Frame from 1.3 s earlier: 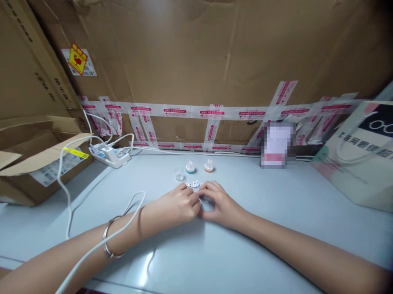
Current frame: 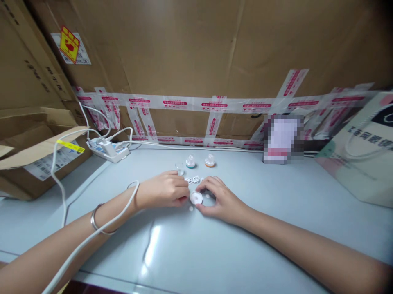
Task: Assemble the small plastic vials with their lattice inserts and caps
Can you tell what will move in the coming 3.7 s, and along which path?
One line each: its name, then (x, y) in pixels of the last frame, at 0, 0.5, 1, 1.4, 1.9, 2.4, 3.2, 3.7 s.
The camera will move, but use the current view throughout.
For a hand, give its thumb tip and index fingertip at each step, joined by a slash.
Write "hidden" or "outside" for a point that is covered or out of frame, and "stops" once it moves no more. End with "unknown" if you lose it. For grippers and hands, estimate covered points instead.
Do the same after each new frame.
white round plastic disc: (196, 198) (202, 188) (208, 216) (210, 216) (210, 216) (210, 216) (205, 198) (196, 195)
left hand: (187, 195)/(184, 199) (188, 204)/(188, 204) (175, 204)/(182, 189) (173, 200)/(170, 192) (184, 204)/(186, 200) (187, 203)/(190, 202) (185, 199)/(188, 202) (184, 207)/(183, 209)
right hand: (200, 205)/(197, 195) (205, 197)/(202, 187) (218, 224)/(208, 210) (218, 190)/(224, 188) (219, 171)/(228, 182) (214, 181)/(220, 187) (208, 209)/(202, 195) (198, 204)/(194, 191)

